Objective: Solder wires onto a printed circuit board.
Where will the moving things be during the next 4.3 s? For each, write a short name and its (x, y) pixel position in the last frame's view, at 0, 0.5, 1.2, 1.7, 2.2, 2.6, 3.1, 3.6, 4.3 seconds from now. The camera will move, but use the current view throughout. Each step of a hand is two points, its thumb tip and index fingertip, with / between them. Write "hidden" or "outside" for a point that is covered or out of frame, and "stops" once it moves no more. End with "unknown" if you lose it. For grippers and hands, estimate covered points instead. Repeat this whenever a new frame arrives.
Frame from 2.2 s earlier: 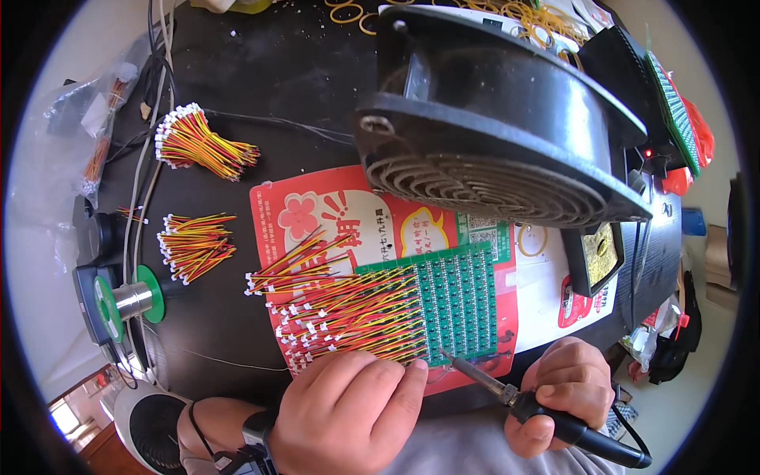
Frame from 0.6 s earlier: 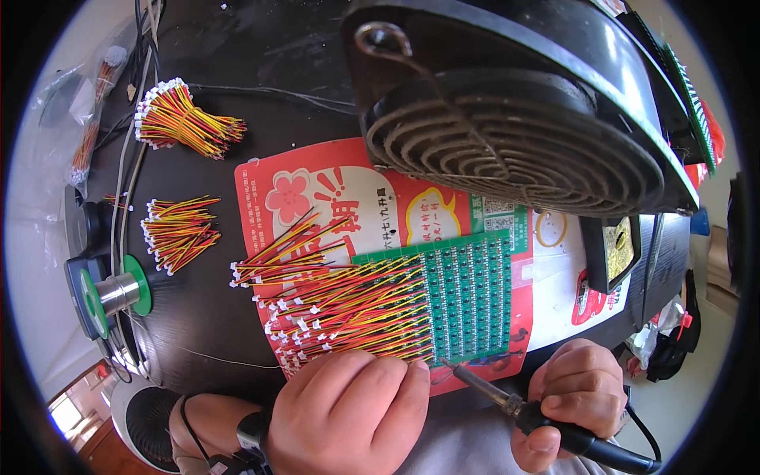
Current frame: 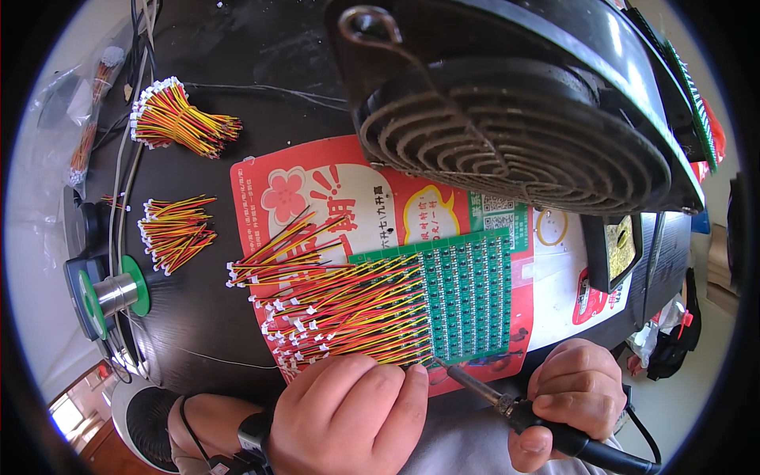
black-handled soldering iron: (532, 420) (530, 420) (532, 421) (538, 423) (531, 423) (531, 423) (535, 427) (528, 424) (533, 437)
right hand: (506, 446)/(542, 402) (523, 437)/(552, 401) (507, 447)/(541, 404) (513, 446)/(544, 407) (520, 442)/(549, 404) (521, 441)/(550, 405) (525, 450)/(553, 411) (519, 448)/(550, 408) (536, 457)/(560, 418)

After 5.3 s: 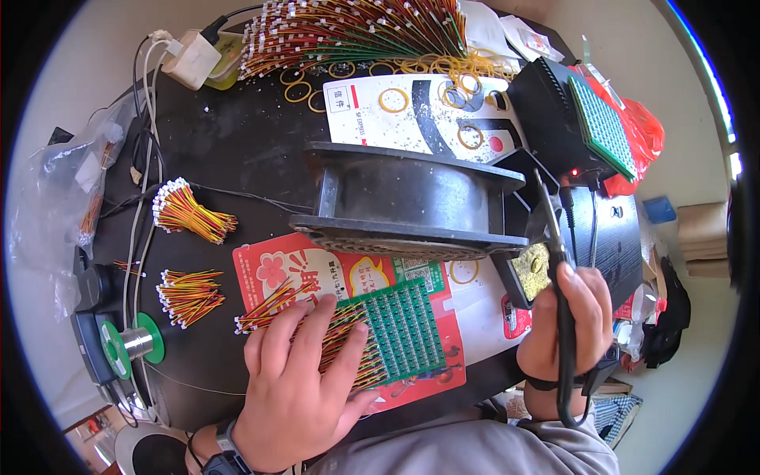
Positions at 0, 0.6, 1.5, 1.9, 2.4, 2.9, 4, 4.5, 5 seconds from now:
black-handled soldering iron: (564, 291) (591, 284) (597, 292) (596, 292) (595, 294) (594, 295) (619, 309) (624, 321) (613, 326)
small bunch of red-yellow wires: (266, 308) (291, 303) (297, 293) (284, 294) (278, 296) stops
red-yellow wire with white connector: hidden hidden hidden hidden hidden (275, 299) (389, 358) (336, 395) (398, 355)
left hand: (362, 400)/(355, 339) (306, 370)/(294, 323) (267, 310)/(274, 295) (256, 317)/(260, 295) (245, 318)/(249, 295) (238, 316)/(249, 298) (358, 356)/(376, 342) (339, 381)/(336, 368) (371, 362)/(380, 348)
right hand: (550, 299)/(576, 269) (578, 303)/(599, 274) (588, 325)/(608, 291) (589, 326)/(611, 293) (588, 326)/(611, 293) (588, 326)/(610, 293) (606, 347)/(638, 304) (622, 386)/(643, 317) (617, 393)/(634, 322)

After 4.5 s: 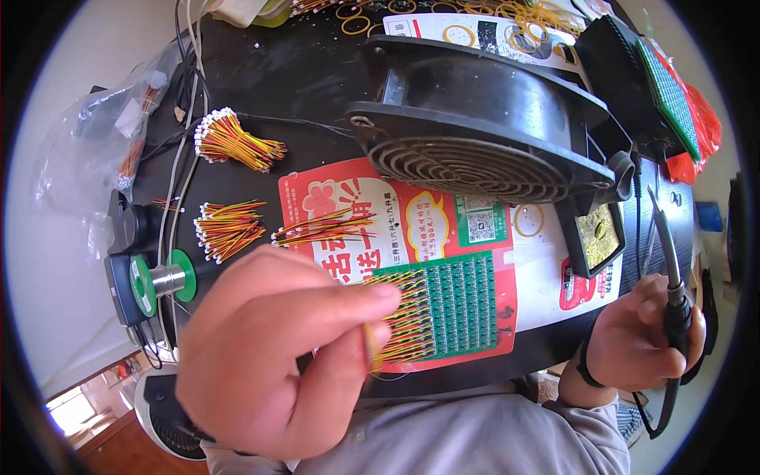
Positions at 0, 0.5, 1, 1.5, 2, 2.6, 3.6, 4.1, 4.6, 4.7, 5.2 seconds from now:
black-handled soldering iron: (677, 313) (667, 316) (649, 330) (595, 333) (581, 343) (575, 344) (537, 334) (532, 333) (530, 332) (533, 333) (543, 335)
red-yellow wire with white connector: (370, 340) (444, 308) (382, 307) (397, 302) (410, 303) (418, 292) (419, 283) stops
left hand: (376, 323)/(376, 306) (414, 313)/(427, 297) (374, 305)/(383, 290) (383, 298)/(393, 280) (394, 309)/(405, 291) (396, 300)/(409, 288) (407, 312)/(427, 288) (400, 317)/(418, 289) (400, 319)/(418, 289) (401, 320)/(418, 290) (405, 314)/(426, 286)
right hand: (661, 389)/(694, 315) (656, 396)/(686, 317) (673, 374)/(670, 318) (618, 350)/(609, 309) (584, 370)/(604, 323) (575, 377)/(591, 324) (512, 355)/(558, 316) (500, 355)/(549, 315) (498, 356)/(547, 315) (504, 361)/(551, 317) (522, 362)/(563, 320)

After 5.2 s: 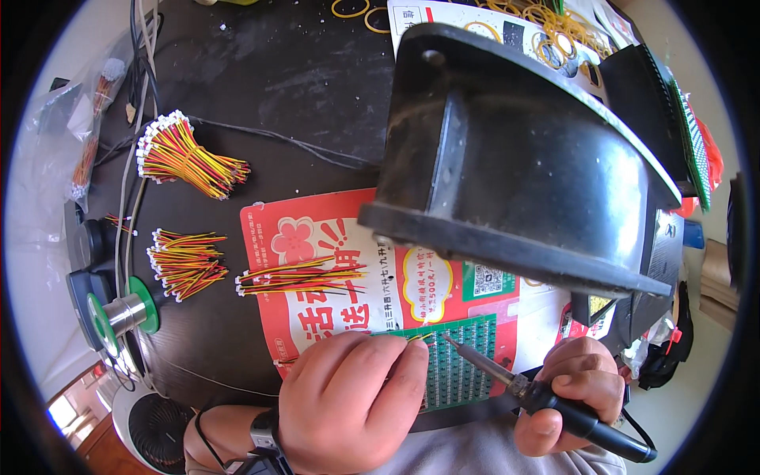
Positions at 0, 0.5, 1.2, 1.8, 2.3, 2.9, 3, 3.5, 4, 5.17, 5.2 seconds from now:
red-yellow wire with white connector: (412, 338) (404, 342) (399, 341) (403, 342) (406, 341) (376, 345) stops
red-yellow wire with white connector: hidden hidden hidden hidden hidden hidden hidden (281, 268) (308, 391) (409, 357) (409, 358)
left hand: (394, 365)/(419, 341) (395, 361)/(414, 345) (391, 363)/(408, 347) (390, 361)/(408, 347) (393, 363)/(412, 347) (360, 364)/(382, 351) (271, 329)/(289, 311) (236, 286)/(242, 269) (301, 358)/(297, 355) (398, 371)/(421, 363) (397, 371)/(419, 362)
right hand: (521, 428)/(562, 380) (500, 417)/(548, 377) (518, 427)/(557, 380) (507, 420)/(548, 378) (507, 423)/(551, 378) (551, 428)/(572, 380) (555, 421)/(574, 378) (550, 407)/(571, 371) (525, 407)/(568, 374) (530, 424)/(563, 378) (529, 425)/(562, 378)

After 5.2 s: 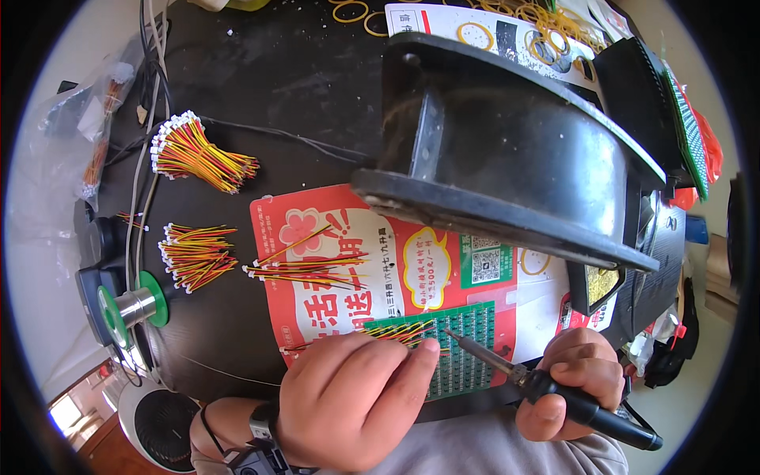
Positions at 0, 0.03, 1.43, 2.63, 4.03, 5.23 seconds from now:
black-handled soldering iron: (545, 387) (546, 388) (541, 387) (536, 392) (527, 389) (550, 386)
red-yellow wire with white connector: (413, 346) (414, 346) (408, 337) (410, 341) (407, 342) (377, 343)
left hand: (403, 361)/(425, 351) (401, 360)/(423, 350) (404, 362)/(424, 340) (401, 369)/(418, 345) (408, 360)/(425, 343) (261, 273)/(270, 254)
right hand: (533, 412)/(566, 366) (532, 413)/(565, 367) (528, 413)/(561, 367) (523, 415)/(556, 371) (513, 411)/(549, 371) (552, 399)/(571, 364)

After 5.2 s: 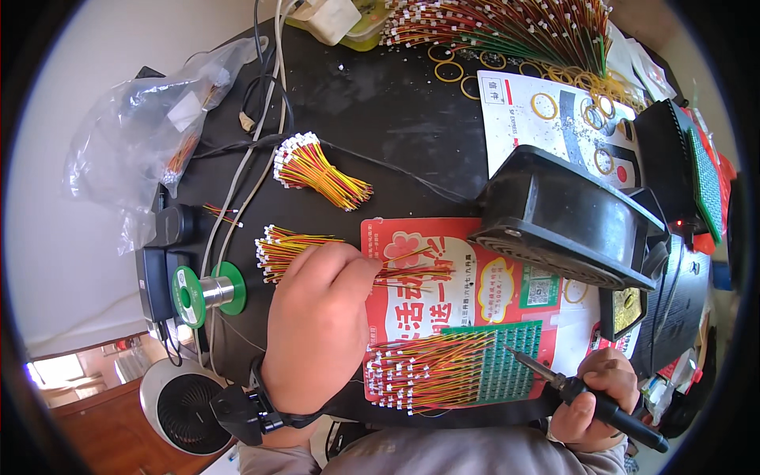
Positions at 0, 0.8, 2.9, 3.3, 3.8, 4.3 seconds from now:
black-handled soldering iron: (577, 393) (589, 382) (566, 398) stops
red-yellow wire with white connector: (398, 275) (488, 403) (470, 352) stops
left hand: (359, 279)/(371, 264) (461, 395)/(476, 387) (465, 374)/(481, 356) (459, 377)/(476, 361) (458, 375)/(474, 362) (466, 371)/(484, 359)
right hand: (579, 401)/(595, 378) (566, 410)/(603, 366) (561, 416)/(585, 385) (552, 412)/(578, 388) (549, 413)/(576, 388) (554, 419)/(581, 391)

